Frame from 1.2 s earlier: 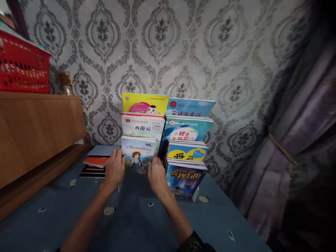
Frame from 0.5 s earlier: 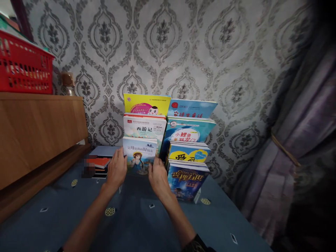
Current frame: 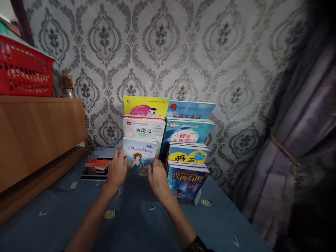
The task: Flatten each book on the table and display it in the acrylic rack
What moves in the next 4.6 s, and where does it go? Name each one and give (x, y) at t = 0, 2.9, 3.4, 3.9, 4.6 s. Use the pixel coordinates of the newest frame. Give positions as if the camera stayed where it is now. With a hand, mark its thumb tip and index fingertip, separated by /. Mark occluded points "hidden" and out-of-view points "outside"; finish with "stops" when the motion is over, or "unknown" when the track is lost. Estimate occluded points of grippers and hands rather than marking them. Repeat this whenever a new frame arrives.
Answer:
plain gray-blue notebook: (104, 153) hidden (96, 162) (106, 186) outside
right hand: (151, 165)/(151, 156) (165, 158)/(160, 151) (159, 167)/(152, 160) (129, 206)/(116, 199) outside/(99, 247)

